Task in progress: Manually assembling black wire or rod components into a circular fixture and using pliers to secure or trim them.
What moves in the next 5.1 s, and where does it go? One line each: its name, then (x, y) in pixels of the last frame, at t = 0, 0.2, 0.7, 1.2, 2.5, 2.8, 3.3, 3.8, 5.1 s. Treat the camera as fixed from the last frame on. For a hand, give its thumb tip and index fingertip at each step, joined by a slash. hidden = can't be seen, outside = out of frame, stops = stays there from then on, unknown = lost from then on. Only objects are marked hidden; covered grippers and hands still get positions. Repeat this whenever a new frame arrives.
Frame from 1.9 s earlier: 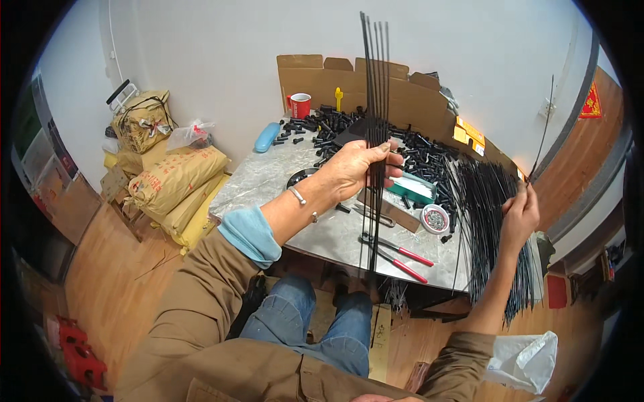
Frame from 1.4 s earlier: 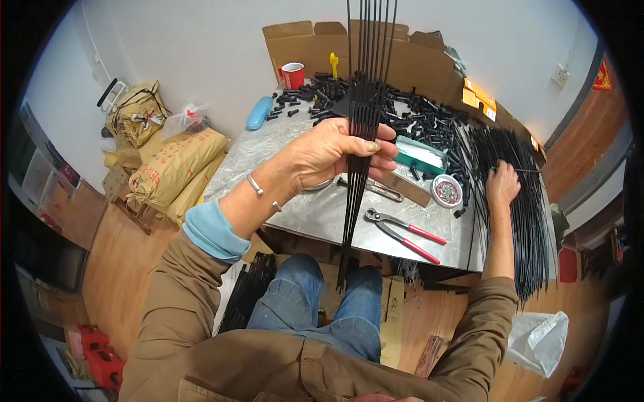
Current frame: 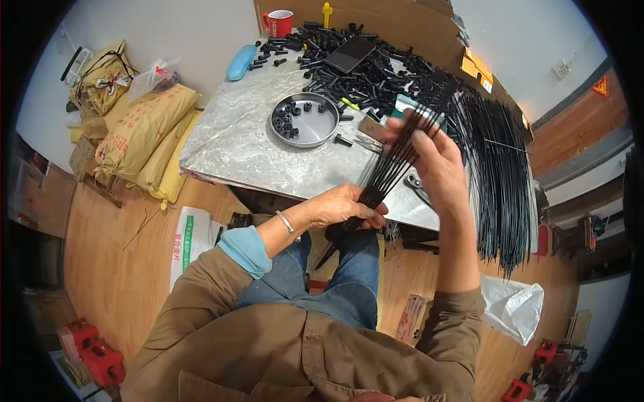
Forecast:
bundle of black umbrella ribs: (374, 193) (378, 194) (381, 206) (396, 186) (387, 177) (393, 183) (393, 183) (397, 185) (397, 191)
left hand: (376, 217)/(384, 213) (380, 210)/(380, 180) (369, 233)/(404, 175) (415, 187)/(424, 178) (410, 165)/(420, 162) (414, 165)/(423, 163) (414, 166)/(422, 165) (418, 169)/(425, 170) (423, 187)/(434, 170)
right hand: (411, 135)/(401, 120) (421, 142)/(406, 136) (390, 196)/(380, 187) (376, 199)/(375, 176) (444, 122)/(444, 120) (438, 163)/(443, 160) (435, 165)/(439, 159) (440, 163)/(448, 157) (426, 165)/(448, 162)

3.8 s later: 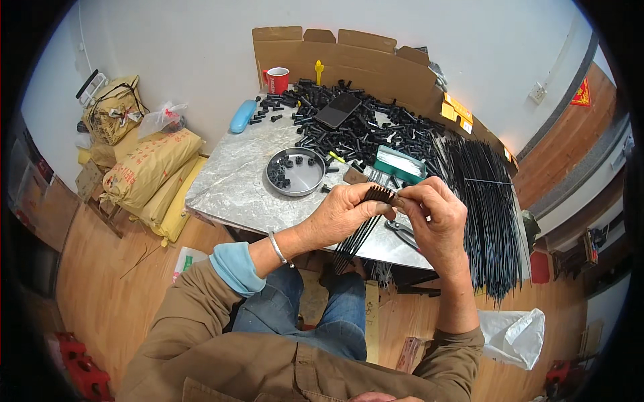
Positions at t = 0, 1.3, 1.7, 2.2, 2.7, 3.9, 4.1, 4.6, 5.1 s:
bundle of black umbrella ribs: (366, 223) (366, 228) (363, 229) (361, 226) (363, 229) (350, 249) (349, 249) (349, 238) (350, 233)
thin silver wire: (396, 196) (393, 196) (390, 193) hidden hidden (414, 242) (408, 248) (372, 250) (375, 242)
thin silver wire: hidden hidden hidden hidden hidden hidden (406, 164) (381, 186) (381, 187)
left hand: (383, 207)/(391, 208) (389, 223)/(400, 207) (392, 214)/(401, 210) (387, 218)/(392, 212) (365, 261)/(379, 228) (350, 274)/(365, 227) stops
right hand: (401, 200)/(406, 194) (389, 203)/(407, 197) (388, 205)/(405, 196) (378, 200)/(395, 185) (377, 178)/(386, 177) (404, 163)/(407, 163) (411, 165)/(413, 163) (398, 192)/(394, 187) (399, 191)/(394, 188)

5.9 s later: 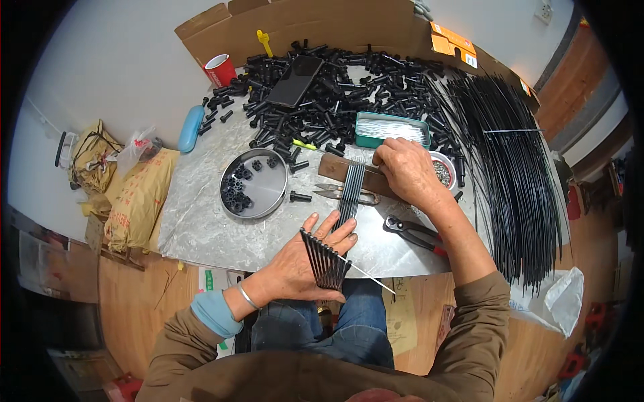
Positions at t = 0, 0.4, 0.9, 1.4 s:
thin silver wire: (350, 264) (368, 259) (368, 257) (380, 252)
right hand: (386, 163)/(383, 162) (383, 162)/(380, 161) (371, 161)/(371, 156) (383, 140)/(386, 138)

